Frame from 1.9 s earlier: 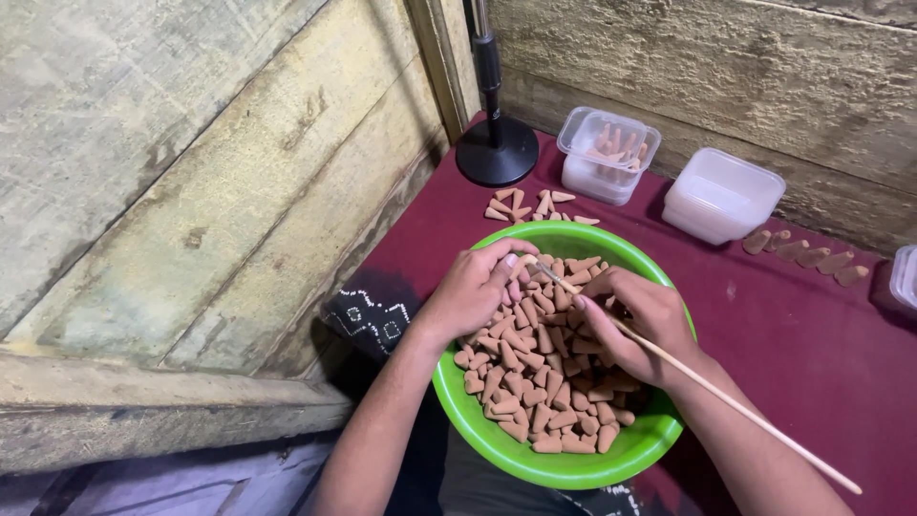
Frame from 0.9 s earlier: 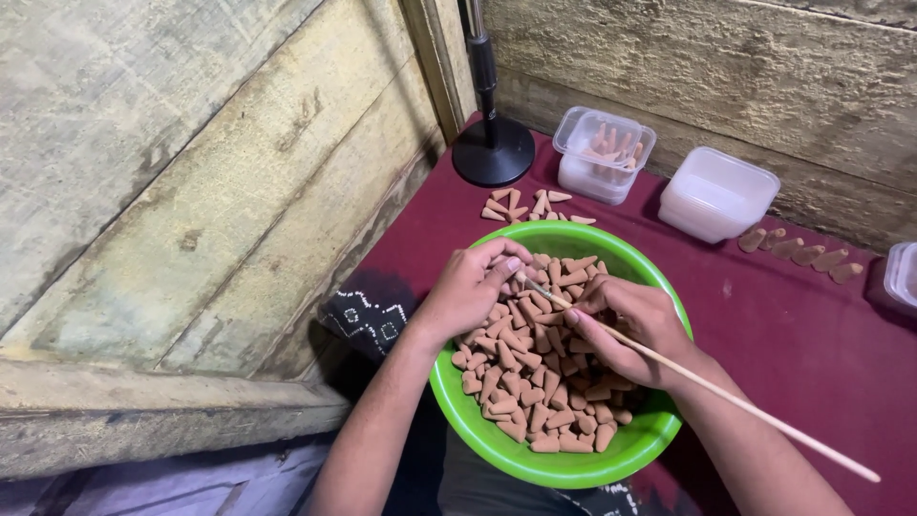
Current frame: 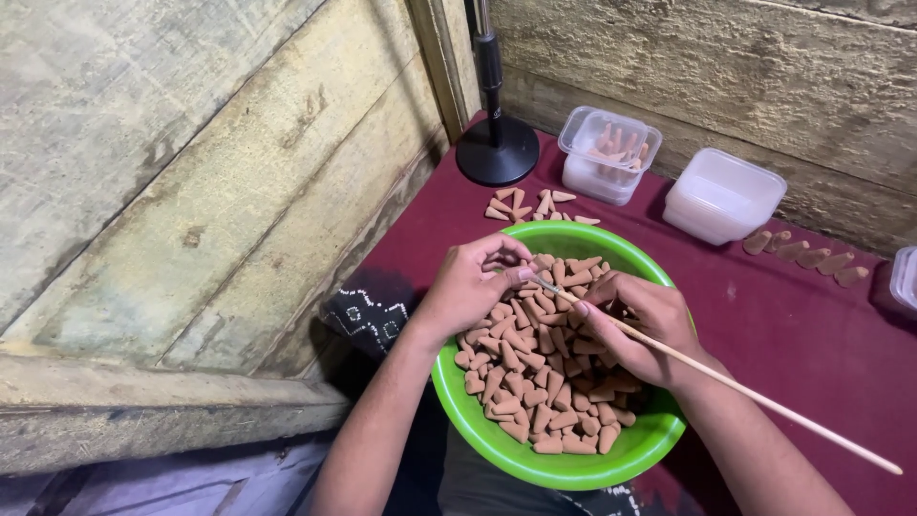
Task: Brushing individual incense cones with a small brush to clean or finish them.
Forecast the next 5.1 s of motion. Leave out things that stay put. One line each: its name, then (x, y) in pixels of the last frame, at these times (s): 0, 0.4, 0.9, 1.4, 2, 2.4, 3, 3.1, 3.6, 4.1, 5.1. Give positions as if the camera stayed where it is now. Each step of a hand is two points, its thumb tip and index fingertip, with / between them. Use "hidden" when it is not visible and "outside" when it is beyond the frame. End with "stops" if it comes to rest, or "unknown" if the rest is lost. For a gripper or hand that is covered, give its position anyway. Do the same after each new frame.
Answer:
long wooden paintbrush: (714, 374) (720, 364) (726, 367) (732, 356) (734, 360) (757, 350) (751, 350) (746, 353) (736, 397) (749, 392) (711, 382)
tan incense cone: (521, 268) (523, 275) (528, 269) (527, 276) (527, 280) (527, 282) (515, 250) (525, 255) (532, 269) (540, 254) hidden
left hand: (536, 274)/(533, 252) (532, 279)/(537, 261) (525, 275)/(537, 245) (524, 270)/(537, 244) (523, 271)/(536, 245) (523, 270)/(536, 247) (524, 245)/(515, 230) (518, 243)/(514, 235) (524, 256)/(523, 254) (525, 248)/(523, 238) (514, 276)/(518, 269)
right hand: (576, 300)/(583, 305) (581, 290)/(585, 301) (592, 288)/(593, 300) (589, 290)/(598, 315) (587, 286)/(594, 314) (604, 288)/(607, 327) (618, 276)/(609, 312) (617, 276)/(608, 311) (608, 307)/(602, 327) (621, 288)/(618, 324) (626, 283)/(627, 278)

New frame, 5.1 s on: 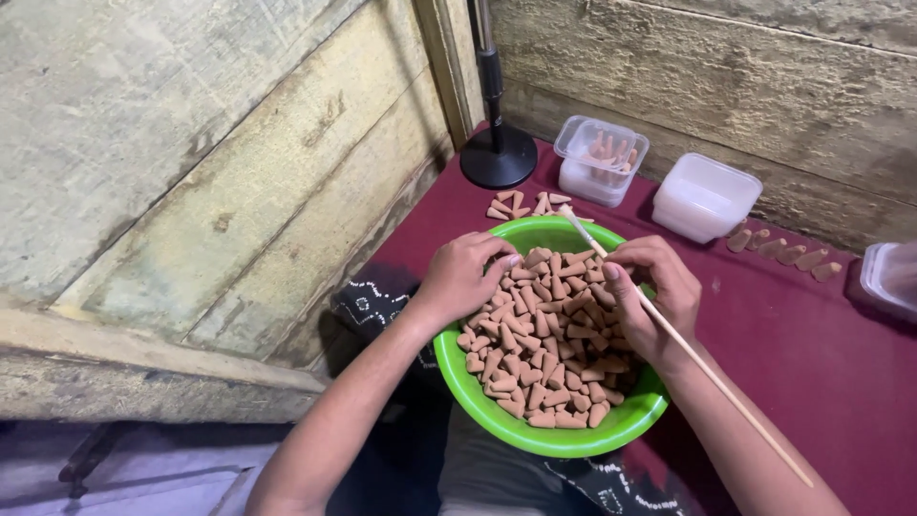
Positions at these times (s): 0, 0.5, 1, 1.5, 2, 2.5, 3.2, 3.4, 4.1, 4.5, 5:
long wooden paintbrush: (685, 345) (671, 340) (661, 339) (655, 337) (656, 336) (653, 335) (695, 287) (707, 272) (753, 264) (763, 268) (801, 267)
left hand: (511, 262)/(515, 256) (527, 280)/(519, 268) (531, 289)/(523, 270) (531, 288)/(522, 267) (533, 286)/(524, 267) (526, 281)/(523, 266) (522, 275)/(520, 265) (524, 274)/(519, 264) (532, 275)/(523, 262) (590, 304)/(588, 286) (634, 318)/(635, 302)
right hand: (610, 260)/(611, 256) (596, 264)/(607, 258) (587, 264)/(595, 256) (583, 265)/(588, 258) (583, 264)/(585, 259) (586, 263)/(585, 258) (604, 255)/(596, 243) (628, 251)/(612, 243) (700, 242)/(680, 232) (722, 247)/(697, 234) (770, 245)/(732, 230)

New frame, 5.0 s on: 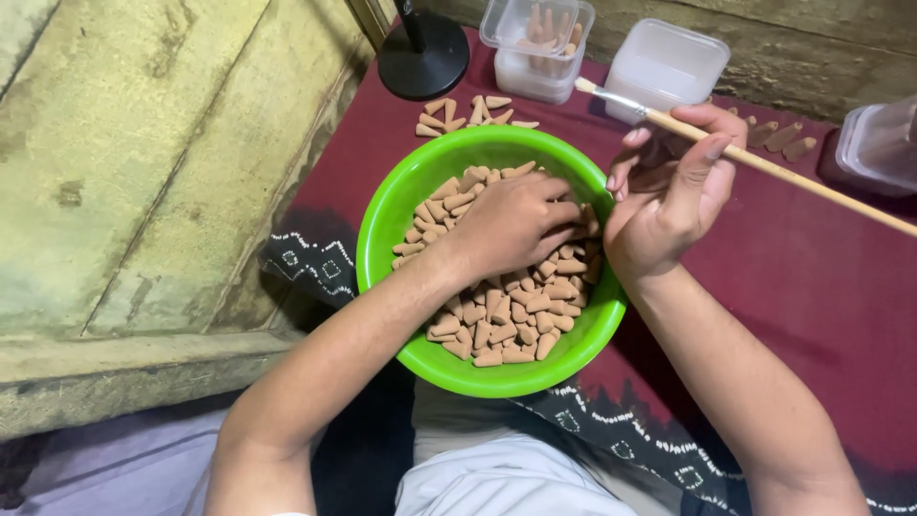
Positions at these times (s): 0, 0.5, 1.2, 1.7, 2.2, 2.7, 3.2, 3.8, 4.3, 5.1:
long wooden paintbrush: (759, 163) (694, 173) (622, 239) (633, 244) (642, 254) (643, 246) (651, 225) (652, 194) (651, 214) (649, 215)
tan incense cone: hidden (464, 172) (453, 175) (449, 177) (450, 185) (454, 186) (456, 186) (456, 192) (455, 194) (451, 186)
left hand: (580, 240)/(582, 222) (477, 173)/(485, 155) (458, 184)/(463, 155) (459, 200)/(462, 160) (465, 204)/(465, 165) (466, 197)/(466, 159) (466, 202)/(469, 163) (464, 206)/(474, 169) (458, 199)/(468, 181) (451, 193)/(456, 180)
right hand: (722, 139)/(680, 123) (612, 158)/(586, 161) (496, 197)/(491, 185) (510, 201)/(511, 196) (496, 193)/(503, 192) (500, 191)/(508, 194) (503, 197)/(509, 202) (506, 191)/(508, 195) (500, 196)/(503, 192) (553, 175)/(538, 190)

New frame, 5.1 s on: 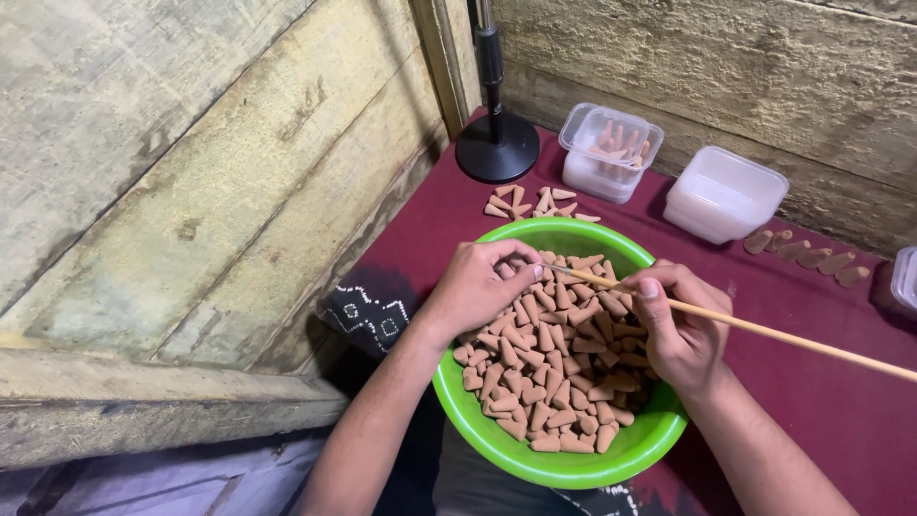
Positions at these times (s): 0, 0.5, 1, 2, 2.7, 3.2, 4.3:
left hand: (533, 273)/(538, 262) (540, 283)/(540, 242) (546, 285)/(540, 245) (551, 289)/(544, 253) (546, 291)/(543, 247) (547, 290)/(543, 253) (548, 299)/(547, 253)
right hand: (644, 273)/(624, 283) (627, 268)/(616, 287) (653, 272)/(635, 299) (636, 272)/(624, 292) (626, 271)/(618, 294) (635, 271)/(626, 308) (650, 270)/(632, 294)

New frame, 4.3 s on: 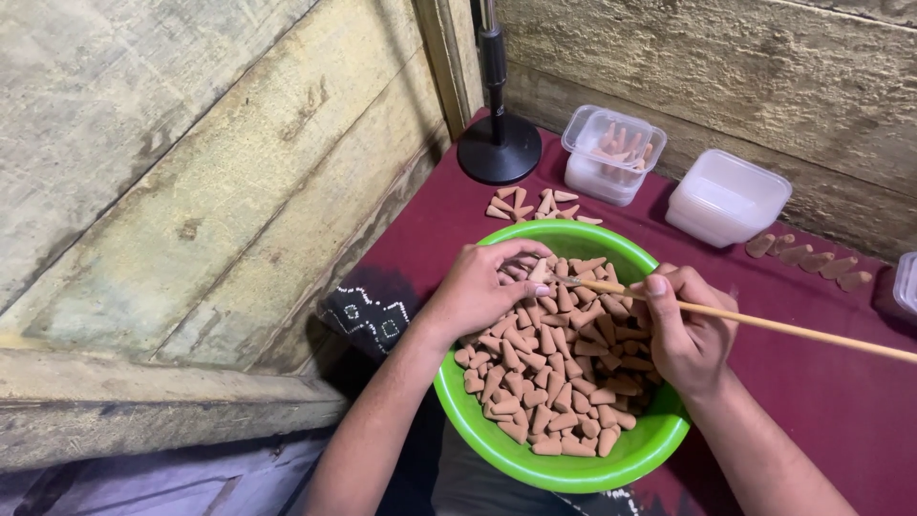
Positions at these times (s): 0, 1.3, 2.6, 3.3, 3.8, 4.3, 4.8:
long wooden paintbrush: (748, 320) (740, 363) (745, 334) (743, 327) (748, 321) (754, 323) (748, 337)
left hand: (550, 302)/(550, 256) (541, 307)/(550, 267) (536, 281)/(550, 247) (531, 273)/(553, 245) (532, 269)/(553, 244) stops
right hand: (654, 274)/(635, 297) (636, 300)/(636, 323) (643, 286)/(633, 317) (668, 276)/(646, 291) (661, 276)/(644, 311) (642, 286)/(633, 322) (642, 280)/(630, 310)

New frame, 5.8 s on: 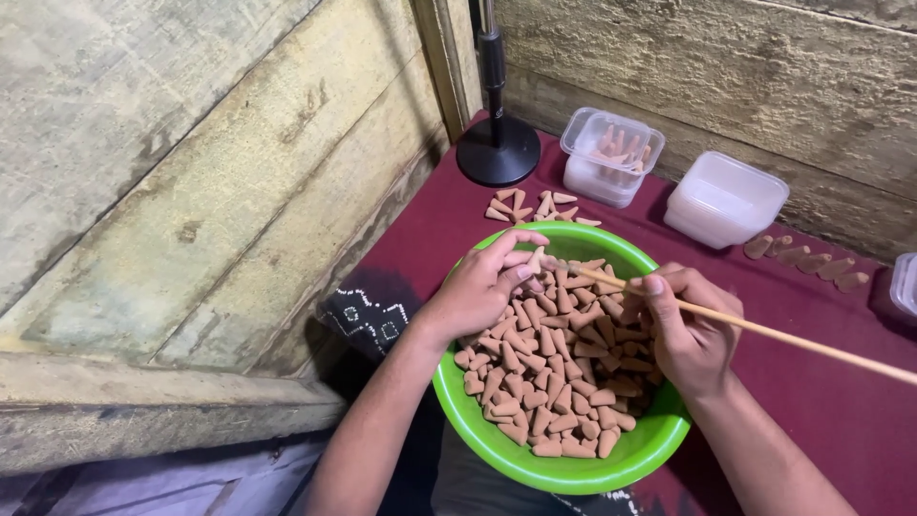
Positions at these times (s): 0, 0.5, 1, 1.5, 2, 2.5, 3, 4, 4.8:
long wooden paintbrush: (748, 327) (747, 325) (739, 324) (739, 317) (740, 316) (719, 308) (716, 312) (720, 321) (747, 318)
tan incense cone: (534, 259) (535, 262) (537, 264) (539, 276) (532, 277) (525, 283) (527, 277) (532, 282) (531, 273)
left hand: (527, 267)/(548, 242) (529, 267)/(548, 241) (532, 276)/(547, 245) (551, 296)/(549, 262) (547, 297)/(542, 267) (539, 302)/(535, 276) (537, 295)/(536, 269) (553, 303)/(545, 268) (556, 296)/(551, 257)
right hand: (640, 272)/(627, 292) (648, 271)/(633, 291) (661, 275)/(641, 280) (669, 283)/(651, 282) (676, 289)/(658, 293) (678, 287)/(659, 295) (677, 295)/(660, 295) (657, 296)/(645, 309) (663, 287)/(649, 296)

